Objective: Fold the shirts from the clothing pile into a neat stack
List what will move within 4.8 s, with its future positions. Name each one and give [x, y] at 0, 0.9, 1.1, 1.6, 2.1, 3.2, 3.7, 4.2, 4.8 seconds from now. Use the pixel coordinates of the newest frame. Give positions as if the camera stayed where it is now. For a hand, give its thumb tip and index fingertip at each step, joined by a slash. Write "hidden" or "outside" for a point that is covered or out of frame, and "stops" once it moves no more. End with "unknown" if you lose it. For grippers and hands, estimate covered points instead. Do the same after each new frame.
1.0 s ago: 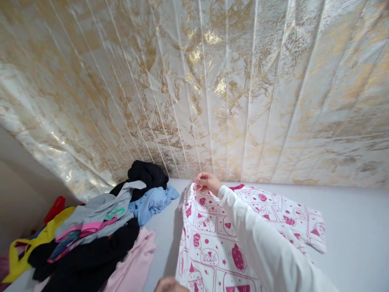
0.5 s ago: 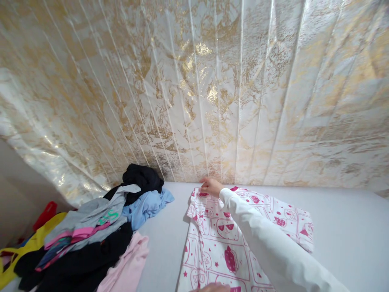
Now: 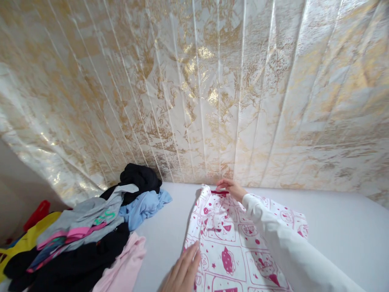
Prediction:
white shirt with pink cartoon print: [234, 247] [236, 256] [234, 258] [240, 250] [243, 247] [231, 254] [230, 259] [227, 257] [228, 251]
left hand: [199, 286]/[201, 253] [200, 212]/[203, 200] [204, 240]/[207, 219] [212, 237]/[209, 213] [235, 243]/[236, 221] [232, 195]/[228, 196] [226, 195]/[222, 195] [219, 200]/[215, 189] [215, 206]/[210, 191]
right hand: [216, 186]/[216, 186] [214, 206]/[209, 197] [210, 228]/[206, 209] [268, 210]/[270, 197] unknown

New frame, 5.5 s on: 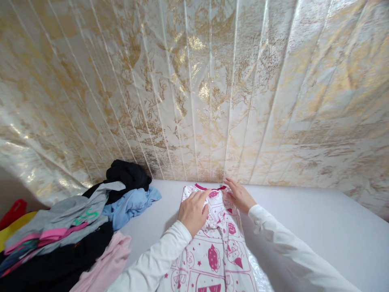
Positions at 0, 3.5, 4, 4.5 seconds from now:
white shirt with pink cartoon print: [214, 251] [214, 249] [214, 245] [215, 237]

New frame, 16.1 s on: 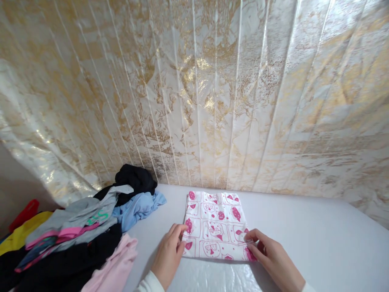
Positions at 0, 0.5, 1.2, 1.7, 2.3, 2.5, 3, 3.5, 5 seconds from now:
white shirt with pink cartoon print: [216, 226] [215, 225] [215, 230] [217, 228] [213, 225] [216, 227] [211, 224] [221, 232] [218, 237]
left hand: [181, 244]/[188, 233] [218, 234]/[216, 216] [212, 216]/[212, 202] [209, 213]/[203, 198] [208, 210]/[206, 197] [207, 209]/[205, 196] [189, 221]/[185, 215] [216, 215]/[217, 208] [196, 196]/[197, 194]
right hand: [248, 244]/[247, 245] [221, 233]/[219, 217] [219, 213]/[217, 201] [219, 209]/[222, 196] [214, 209]/[218, 196] [220, 205]/[226, 193] [212, 220]/[211, 204] [208, 204]/[206, 211] [235, 203]/[230, 198]

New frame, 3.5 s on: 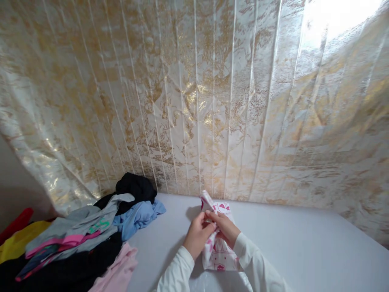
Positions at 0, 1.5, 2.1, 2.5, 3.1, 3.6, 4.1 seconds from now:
white shirt with pink cartoon print: [219, 239] [217, 246] [217, 247] stops
left hand: [214, 222]/[215, 216] [196, 205]/[196, 203] [198, 222]/[196, 206] [211, 248]/[201, 222] [213, 251]/[202, 223] [213, 251]/[203, 227] [207, 220]/[202, 207]
right hand: [207, 212]/[205, 219] [233, 212]/[228, 207] [241, 214]/[233, 209] [194, 199]/[196, 199] [203, 213]/[202, 211] [192, 204]/[195, 203] [228, 229]/[232, 214]

